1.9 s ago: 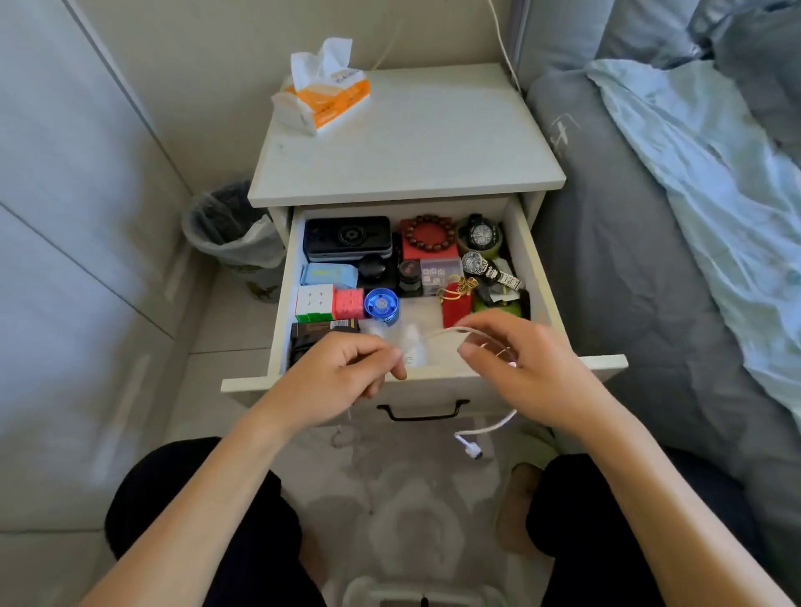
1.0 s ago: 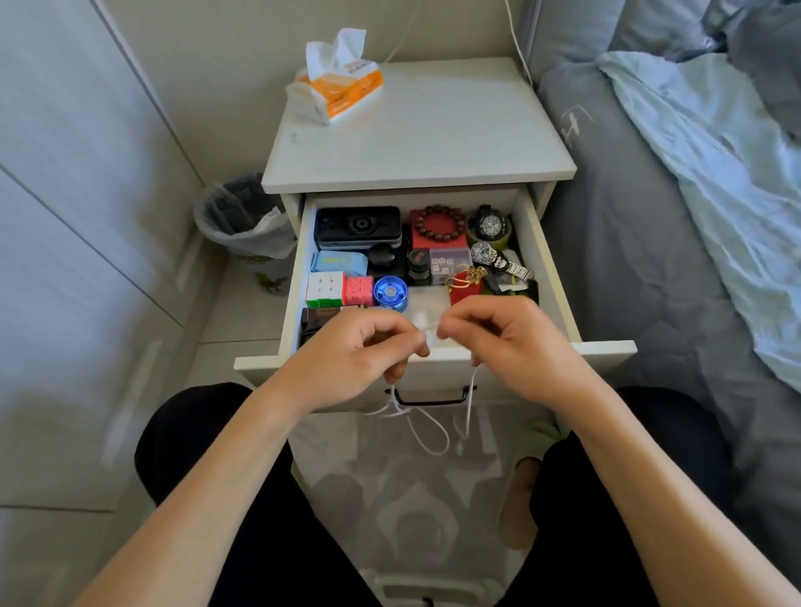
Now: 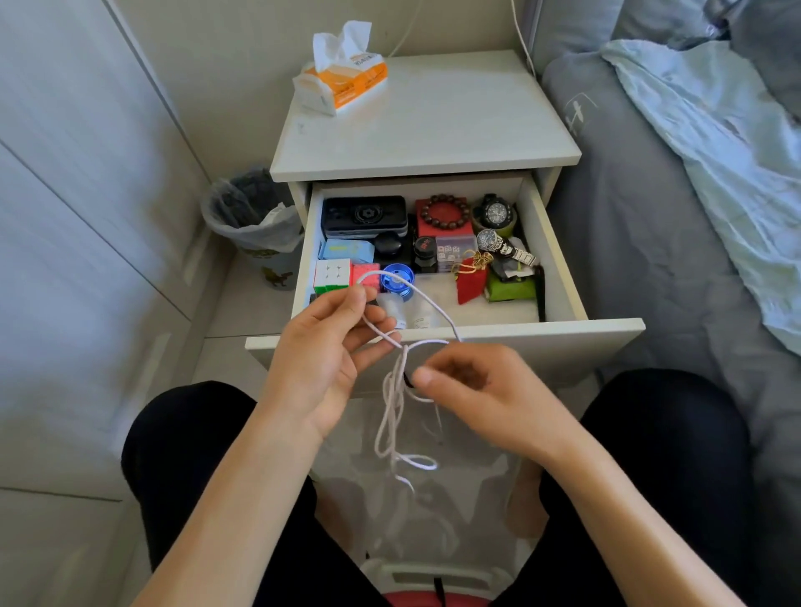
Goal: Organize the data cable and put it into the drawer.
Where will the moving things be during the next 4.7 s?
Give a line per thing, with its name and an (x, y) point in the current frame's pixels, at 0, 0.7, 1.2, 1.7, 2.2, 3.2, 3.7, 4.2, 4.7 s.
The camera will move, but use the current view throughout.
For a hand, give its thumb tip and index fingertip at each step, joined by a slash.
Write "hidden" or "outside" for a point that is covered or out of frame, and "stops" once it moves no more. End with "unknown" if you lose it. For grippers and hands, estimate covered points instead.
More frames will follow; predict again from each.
white USB data cable: (398, 375) (407, 420) (458, 448) (470, 437) (432, 430) (410, 435) (416, 439) (407, 413) (408, 430)
left hand: (365, 290)/(383, 297) (430, 384)/(428, 369) (437, 409)/(455, 401) (417, 404)/(414, 419) (420, 389)/(401, 431) (411, 405)/(382, 437) (406, 397)/(392, 435) (365, 377)/(371, 408) (387, 385)/(387, 415)
right hand: (412, 378)/(419, 387) (428, 384)/(427, 381) (493, 412)/(486, 413) (541, 377)/(537, 407) (460, 399)/(470, 420) (417, 391)/(462, 317) (473, 378)/(456, 368) (486, 384)/(498, 360) (412, 395)/(405, 402)

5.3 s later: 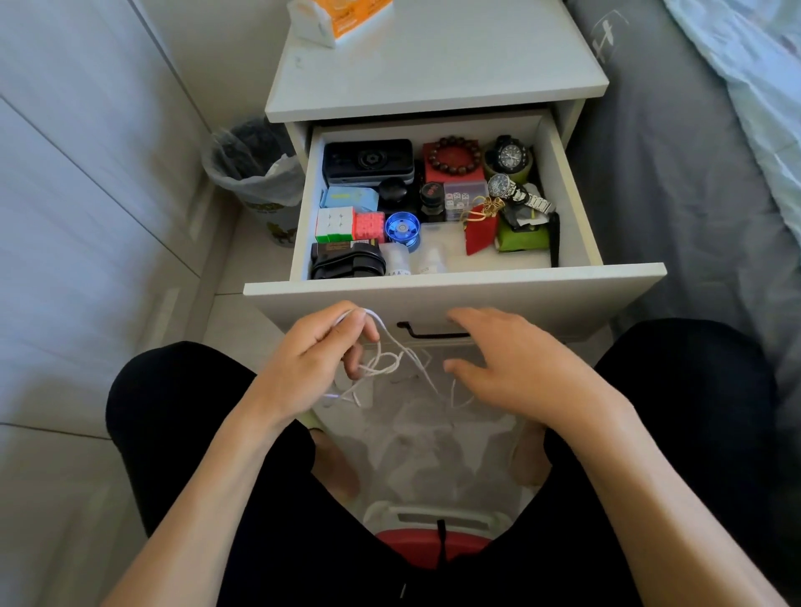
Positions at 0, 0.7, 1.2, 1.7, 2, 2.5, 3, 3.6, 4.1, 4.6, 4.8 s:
white USB data cable: (386, 359) (368, 350) (378, 350) (410, 368) (406, 360) (399, 355) (402, 347) (381, 331) (390, 336) (391, 350) (396, 333)
left hand: (362, 309)/(377, 342) (350, 368)/(355, 355) (397, 372)/(392, 319) (397, 370)/(438, 363) (377, 352)/(386, 370) (376, 341)/(386, 360) (384, 336)/(405, 351) (353, 322)/(378, 339) (366, 323)/(384, 343) (358, 319)/(388, 329) (376, 326)/(403, 327)
right hand: (442, 363)/(440, 316) (432, 321)/(431, 340) (406, 354)/(401, 346) (445, 315)/(440, 324) (432, 354)/(437, 356) (411, 357)/(413, 352) (403, 353)/(419, 355) (497, 282)/(496, 290) (451, 329)/(452, 308) (433, 363)/(432, 336) (402, 343)/(401, 353)

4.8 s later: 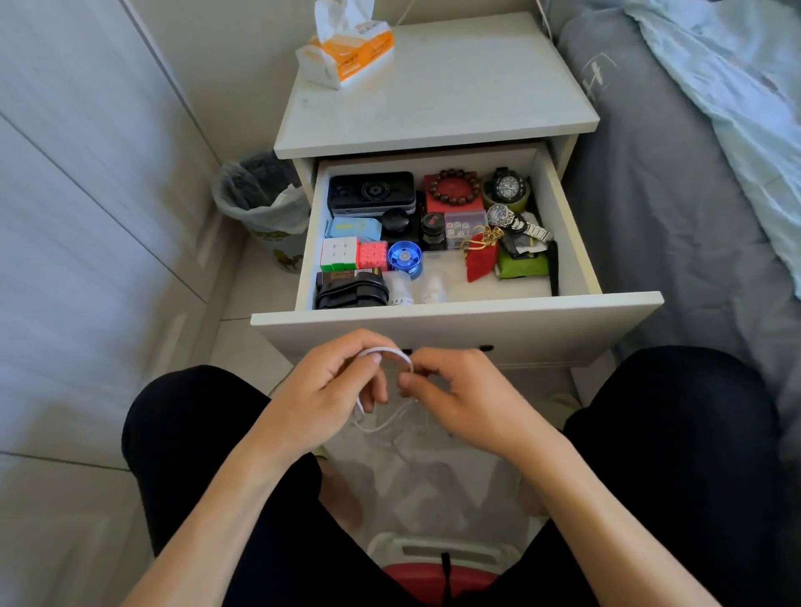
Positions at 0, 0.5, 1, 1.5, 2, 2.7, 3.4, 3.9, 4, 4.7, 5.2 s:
white USB data cable: (398, 363) (387, 368) (386, 358) (406, 391) (397, 393) (407, 364) (398, 369) (396, 371) (402, 376) (378, 393) (380, 366)
left hand: (378, 356)/(405, 357) (392, 376)/(391, 362) (380, 349)/(393, 351) (374, 390)/(392, 401) (372, 377)/(387, 388) (383, 374)/(404, 387) (370, 375)/(393, 385) (386, 375)/(411, 386) (401, 381)/(427, 390) (381, 348)/(389, 349) (368, 387)/(387, 373)
right hand: (404, 373)/(403, 382) (424, 359)/(422, 342) (389, 368)/(390, 372) (452, 364)/(442, 366) (493, 313)/(486, 329) (436, 357)/(439, 366) (453, 349)/(455, 314) (426, 370)/(419, 353) (414, 373)/(406, 374) (419, 383)/(417, 347) (413, 357)/(407, 371)

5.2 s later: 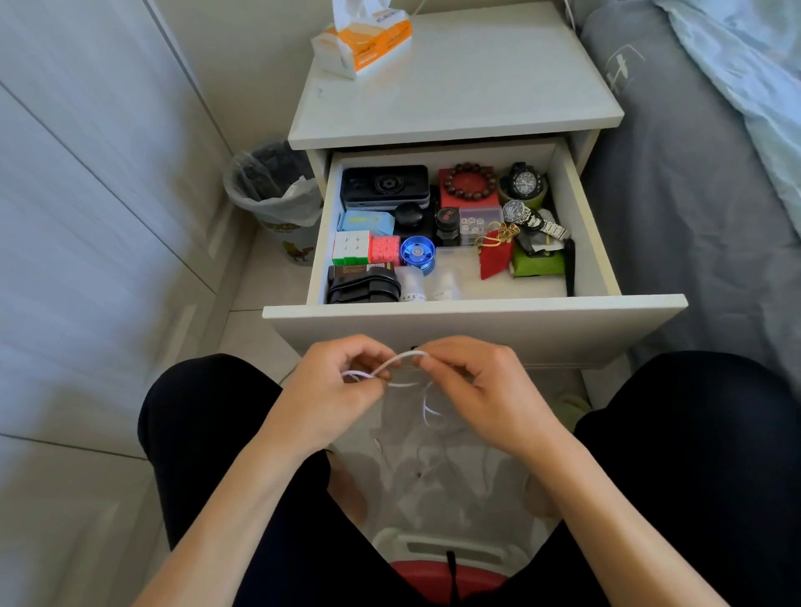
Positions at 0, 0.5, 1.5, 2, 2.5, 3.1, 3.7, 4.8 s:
white USB data cable: (394, 363) (417, 338) (426, 390) (409, 352) (420, 342) (409, 347) (413, 350) (454, 400)
left hand: (382, 384)/(402, 370) (371, 351)/(393, 338) (373, 362)/(379, 371) (353, 358)/(352, 357) (396, 360)/(394, 347) (369, 336)/(373, 344) (423, 355)/(419, 358) (388, 336)/(390, 370)
right hand: (428, 355)/(422, 369) (466, 329)/(450, 341) (424, 360)/(443, 381) (442, 343)/(455, 370) (440, 338)/(455, 365) (437, 351)/(443, 373) (433, 347)/(436, 364) (518, 352)/(549, 316)

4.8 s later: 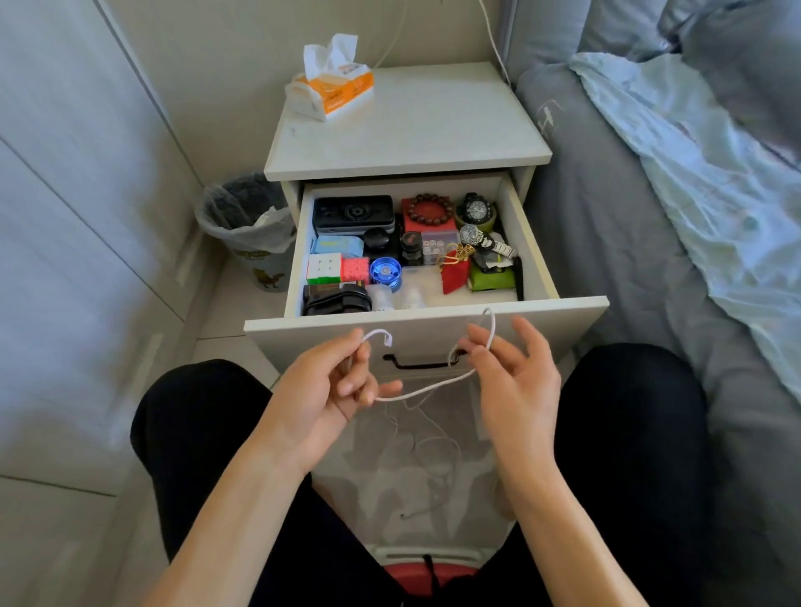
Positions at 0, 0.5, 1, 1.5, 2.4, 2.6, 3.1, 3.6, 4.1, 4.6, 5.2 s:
white USB data cable: (425, 388) (415, 350) (413, 317) (426, 316) (437, 307) (444, 268) (396, 328) (427, 368) (437, 386) (426, 345) (425, 353)
left hand: (366, 334)/(369, 362) (382, 317)/(401, 340) (384, 304)/(396, 319) (428, 309)/(421, 333) (433, 308)/(437, 328) (417, 285)/(427, 306) (350, 263)/(360, 278) (379, 310)/(390, 332) (391, 334)/(407, 360) (410, 344)/(427, 342) (416, 360)/(426, 336)
right hand: (477, 345)/(502, 315) (434, 344)/(416, 332) (432, 327)/(414, 323) (442, 316)/(430, 307) (449, 298)/(439, 286) (466, 282)/(451, 271) (425, 364)/(428, 377) (472, 339)/(493, 301) (443, 339)/(428, 321) (447, 347)/(436, 339) (447, 351)/(424, 338)

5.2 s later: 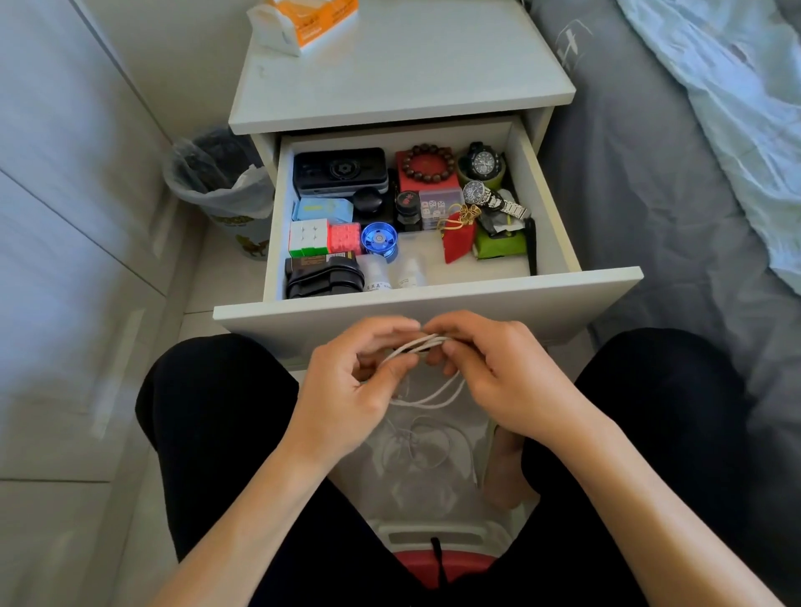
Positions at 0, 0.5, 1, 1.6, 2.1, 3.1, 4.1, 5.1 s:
white USB data cable: (423, 347) (425, 394) (412, 329) (410, 353) (412, 310) (417, 376) (441, 350) (410, 329)
left hand: (413, 355)/(424, 329) (406, 309)/(400, 367) (387, 312)/(399, 353) (409, 334)/(409, 383) (321, 264)/(339, 299) (365, 320)/(374, 362) (417, 355)/(436, 374) (329, 287)/(350, 324)
right hand: (449, 342)/(422, 328) (432, 328)/(406, 321) (428, 317)/(408, 311) (421, 317)/(419, 347) (396, 377)/(371, 359) (423, 351)/(428, 339) (454, 354)/(437, 337) (393, 387)/(372, 382)

